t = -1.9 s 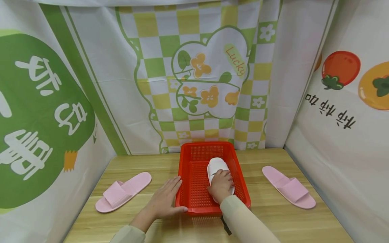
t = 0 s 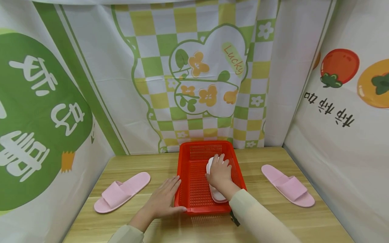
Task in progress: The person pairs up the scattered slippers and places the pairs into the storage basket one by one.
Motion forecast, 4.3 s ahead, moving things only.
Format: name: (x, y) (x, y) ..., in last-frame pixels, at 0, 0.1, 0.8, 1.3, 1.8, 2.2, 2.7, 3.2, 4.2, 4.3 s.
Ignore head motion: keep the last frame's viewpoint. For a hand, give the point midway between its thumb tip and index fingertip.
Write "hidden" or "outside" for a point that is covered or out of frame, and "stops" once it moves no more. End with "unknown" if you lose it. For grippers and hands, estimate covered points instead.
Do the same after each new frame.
right hand: (206, 163) (206, 163) (213, 164) (227, 165) (251, 167) (265, 170) (275, 173) (277, 179) (277, 182) (277, 182)

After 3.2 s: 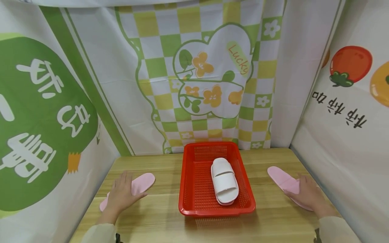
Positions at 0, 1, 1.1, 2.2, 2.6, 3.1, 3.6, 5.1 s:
pink slipper: (129, 191) (128, 192) (128, 192) (128, 191) (128, 192) (128, 192) (130, 189) (134, 178)
pink slipper: (293, 188) (293, 188) (293, 188) (293, 187) (294, 187) (294, 188) (294, 186) (285, 166)
left hand: (136, 182) (127, 191) (126, 191) (123, 190) (124, 191) (124, 189) (126, 187) (129, 177)
right hand: (283, 181) (284, 185) (284, 185) (285, 187) (285, 186) (285, 186) (285, 183) (279, 166)

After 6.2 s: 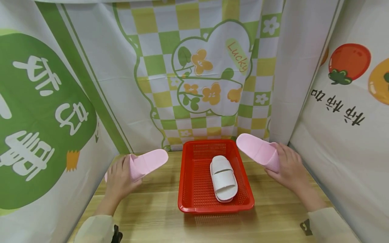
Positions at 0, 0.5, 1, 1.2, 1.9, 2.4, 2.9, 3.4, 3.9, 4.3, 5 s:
pink slipper: (138, 166) (149, 162) (162, 163) (167, 163) (180, 166) (188, 168) (191, 170) (192, 170) (192, 172) (194, 173) (197, 174)
pink slipper: (267, 155) (259, 153) (254, 154) (251, 154) (242, 159) (237, 162) (232, 167) (231, 170) (229, 174) (228, 176) (225, 177)
left hand: (131, 166) (141, 163) (154, 162) (159, 163) (170, 165) (178, 166) (183, 169) (186, 169) (188, 171) (190, 172) (194, 173)
right hand: (263, 155) (258, 154) (253, 156) (251, 157) (243, 160) (239, 164) (234, 168) (232, 171) (227, 174) (224, 176) (221, 176)

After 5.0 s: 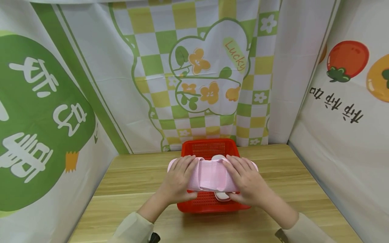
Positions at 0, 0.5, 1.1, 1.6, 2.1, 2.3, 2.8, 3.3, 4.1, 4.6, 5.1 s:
pink slipper: (195, 174) (197, 176) (198, 177) (198, 177) (198, 178) (199, 178) (198, 179) (198, 182) stops
pink slipper: (224, 176) (221, 178) (219, 178) (217, 179) (216, 179) (216, 179) (216, 181) (216, 186) (218, 188) (216, 187) (215, 187)
left hand: (192, 173) (195, 175) (196, 175) (196, 176) (197, 177) (197, 176) (197, 178) (197, 180) stops
right hand: (219, 175) (214, 177) (211, 177) (209, 178) (208, 178) (208, 178) (208, 180) (212, 189) (211, 191) (211, 187) (210, 186)

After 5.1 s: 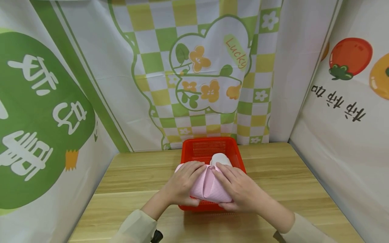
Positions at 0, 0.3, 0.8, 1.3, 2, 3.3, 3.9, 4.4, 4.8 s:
pink slipper: (198, 182) (198, 181) (199, 181) (200, 178) (200, 176) (205, 165) (207, 158) (208, 154) (208, 154)
pink slipper: (215, 186) (215, 186) (215, 185) (216, 183) (216, 180) (222, 173) (224, 167) (224, 164) (222, 163)
right hand: (210, 185) (210, 185) (209, 185) (210, 182) (211, 180) (213, 172) (217, 166) (217, 163) (216, 162)

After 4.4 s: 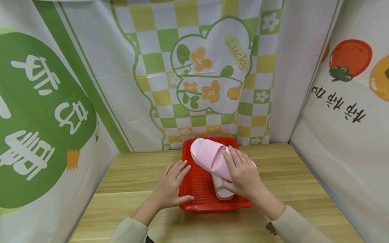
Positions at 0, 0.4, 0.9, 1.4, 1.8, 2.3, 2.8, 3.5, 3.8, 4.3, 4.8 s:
pink slipper: (208, 154) (208, 154) (206, 152) (206, 150) (207, 148) (204, 148) (204, 150) (204, 153) (203, 154) (202, 156) (201, 158)
pink slipper: (224, 164) (223, 163) (220, 162) (219, 160) (218, 159) (214, 160) (212, 161) (210, 164) (208, 164) (207, 166) (208, 170)
left hand: (188, 179) (186, 182) (182, 184) stops
right hand: (218, 163) (217, 162) (214, 161) (212, 158) (211, 158) (208, 157) (206, 158) (204, 160) (202, 160) (200, 161) (199, 163)

